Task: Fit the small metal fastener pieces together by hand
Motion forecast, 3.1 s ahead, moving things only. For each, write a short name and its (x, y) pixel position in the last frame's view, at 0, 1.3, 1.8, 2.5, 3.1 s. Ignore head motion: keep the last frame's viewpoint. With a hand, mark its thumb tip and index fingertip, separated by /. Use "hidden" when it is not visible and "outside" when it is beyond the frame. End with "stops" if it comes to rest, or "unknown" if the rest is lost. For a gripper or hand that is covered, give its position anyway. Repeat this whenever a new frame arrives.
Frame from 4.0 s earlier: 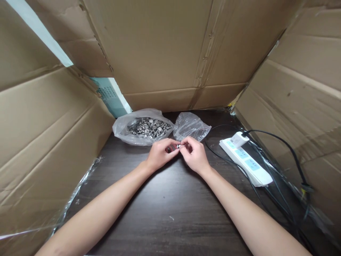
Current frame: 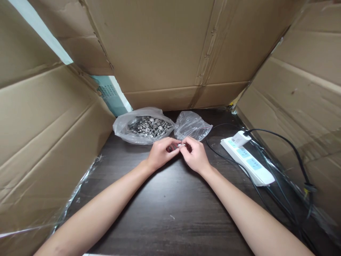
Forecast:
right hand: (182, 145)/(183, 150) (180, 145)/(182, 150) (182, 142)/(182, 147) (181, 142)/(181, 148) (184, 140)/(180, 143)

